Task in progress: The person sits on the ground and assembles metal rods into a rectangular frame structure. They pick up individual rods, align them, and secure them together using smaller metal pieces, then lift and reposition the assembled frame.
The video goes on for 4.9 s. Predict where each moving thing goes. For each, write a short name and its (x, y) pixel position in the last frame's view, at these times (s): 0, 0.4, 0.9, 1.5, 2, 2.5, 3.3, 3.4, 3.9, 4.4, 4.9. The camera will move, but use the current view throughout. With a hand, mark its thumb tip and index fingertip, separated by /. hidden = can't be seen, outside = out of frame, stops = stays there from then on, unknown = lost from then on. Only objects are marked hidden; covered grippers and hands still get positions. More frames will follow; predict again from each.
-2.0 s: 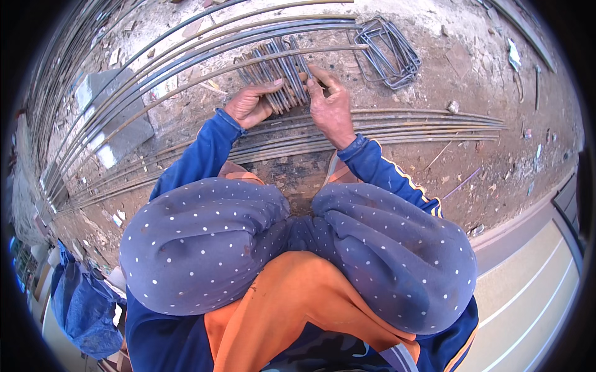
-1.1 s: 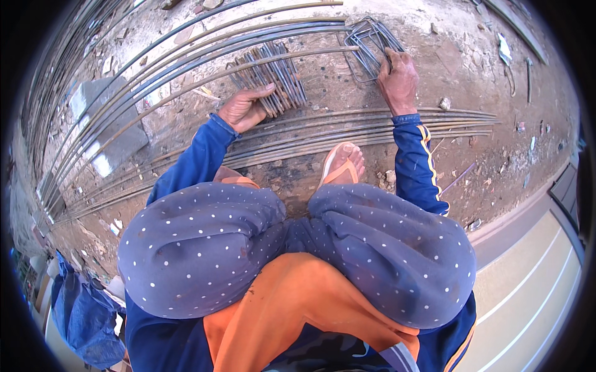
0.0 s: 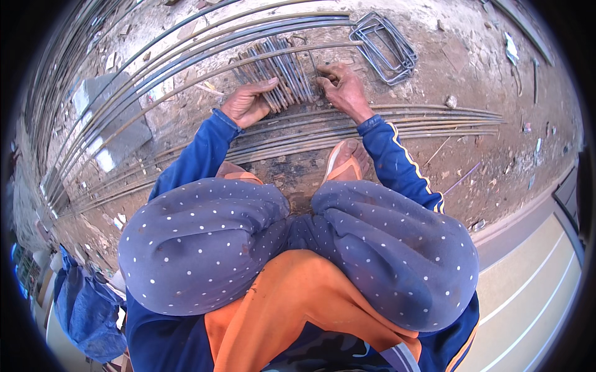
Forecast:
rectangular rebar stirrup: hidden hidden hidden (380, 44) (379, 47) (366, 57) (341, 83) (341, 83) (355, 62) (306, 68) (304, 69)
right hand: (318, 79)/(319, 71) (306, 81)/(305, 69) (303, 83)/(302, 70) (360, 54)/(372, 42) (398, 53)/(404, 41) (389, 62)/(393, 46) (357, 82)/(344, 78) (357, 83)/(344, 79) (368, 76)/(362, 66) (310, 78)/(310, 64) (311, 86)/(308, 73)

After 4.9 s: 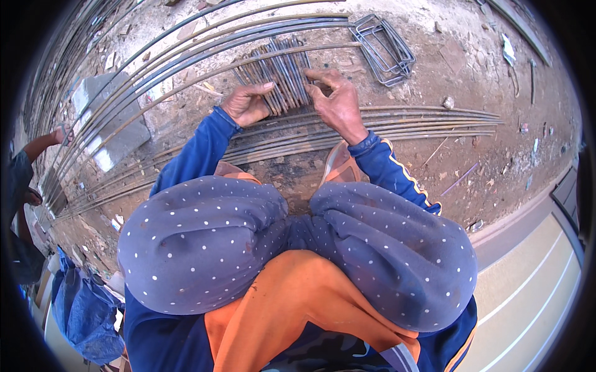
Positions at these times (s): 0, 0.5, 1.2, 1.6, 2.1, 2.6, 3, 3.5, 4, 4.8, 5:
rectangular rebar stirrup: hidden (387, 46) (400, 42) (371, 61) (332, 66) (338, 74) (329, 73) (338, 71) (336, 73) (348, 73) (338, 77)
right hand: (310, 87)/(307, 75) (345, 68)/(348, 57) (399, 55)/(423, 38) (380, 70)/(373, 62) (342, 71)/(333, 68) (353, 80)/(351, 69) (337, 80)/(338, 69) (354, 82)/(356, 67) (346, 91)/(353, 68) (322, 103)/(325, 83) (311, 110)/(314, 90)

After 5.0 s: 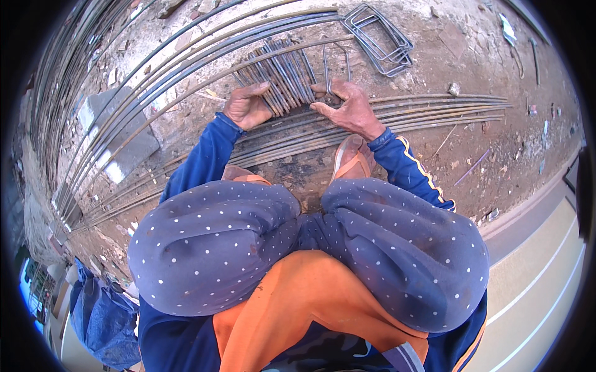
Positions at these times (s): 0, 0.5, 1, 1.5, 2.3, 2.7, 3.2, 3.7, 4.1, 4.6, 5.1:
rectangular rebar stirrup: (336, 72) (334, 73) (332, 73) (328, 63) (326, 61) (316, 68) (308, 70) hidden hidden hidden hidden
rectangular rebar stirrup: hidden hidden hidden hidden hidden hidden hidden hidden (377, 37) (376, 36) (389, 58)
right hand: (314, 107)/(315, 87) (318, 107)/(318, 89) (315, 110)/(315, 92) (352, 76)/(338, 75) (334, 95)/(328, 82) (327, 95)/(326, 80) (315, 100)/(317, 86) (353, 80)/(355, 65) (387, 55)/(411, 36) (398, 42)/(410, 33) (411, 52)/(405, 29)

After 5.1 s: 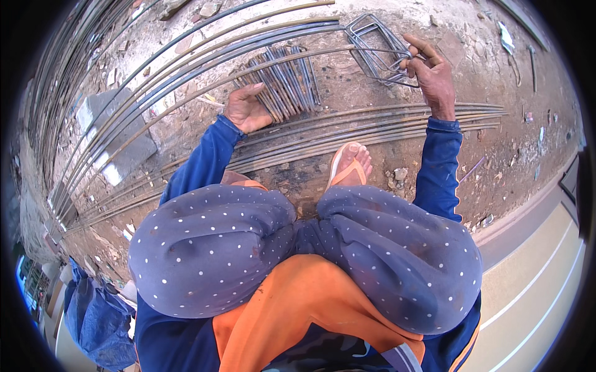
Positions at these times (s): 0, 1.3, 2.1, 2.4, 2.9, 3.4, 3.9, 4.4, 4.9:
rectangular rebar stirrup: (386, 67) (310, 79) (312, 80) hidden hidden hidden hidden hidden hidden
rectangular rebar stirrup: hidden hidden hidden (378, 43) (376, 44) (369, 47) (325, 84) (312, 79) (311, 83)
right hand: (409, 61)/(404, 38) (313, 92)/(313, 79) (314, 89)/(315, 81) (384, 55)/(389, 48) (401, 43)/(406, 38) (384, 67)/(385, 62) (334, 94)/(338, 85) (313, 90)/(317, 82) (305, 97)/(312, 89)

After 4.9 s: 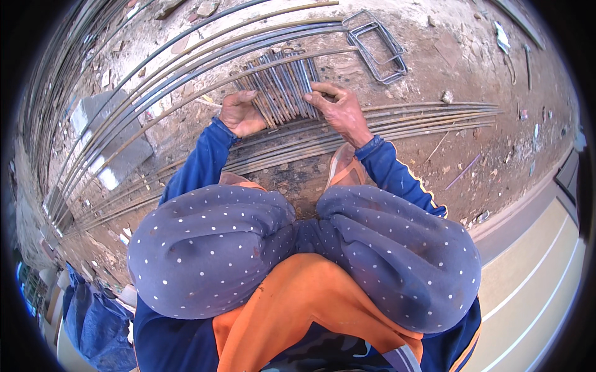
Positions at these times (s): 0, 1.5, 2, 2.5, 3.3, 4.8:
rectangular rebar stirrup: (373, 42) (373, 40) (381, 38) (369, 90) (350, 81) hidden
right hand: (305, 98)/(311, 90) (402, 49)/(409, 44) (408, 48)/(416, 37) (361, 63)/(365, 39) (332, 89)/(338, 79) (400, 66)/(407, 60)

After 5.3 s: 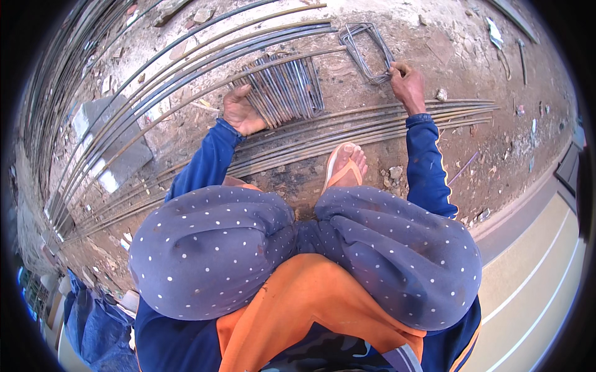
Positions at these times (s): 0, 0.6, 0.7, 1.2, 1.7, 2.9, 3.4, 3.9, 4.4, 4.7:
bundle of rectangular rebar stirrups: (281, 89) (279, 90) (279, 89) (279, 89) (282, 90) (286, 91) (284, 91) (283, 90) (284, 90) (293, 95)
rectangular rebar stirrup: (367, 52) (322, 83) (321, 83) (314, 84) hidden hidden hidden hidden hidden hidden
left hand: (244, 87)/(275, 79) (244, 88)/(275, 79) (244, 87)/(275, 79) (245, 87)/(277, 79) (255, 87)/(285, 82) (261, 78)/(286, 78) (279, 85)/(282, 87) (273, 80)/(286, 81) (273, 78)/(287, 80) (284, 83)/(298, 87)
right hand: (388, 68)/(388, 67) (329, 99)/(328, 89) (321, 97)/(321, 85) (309, 99)/(312, 86) (307, 93)/(318, 88) (304, 83)/(302, 90) (298, 86)/(290, 88) (298, 86)/(288, 89) (307, 90)/(289, 90) (314, 90)/(297, 88)

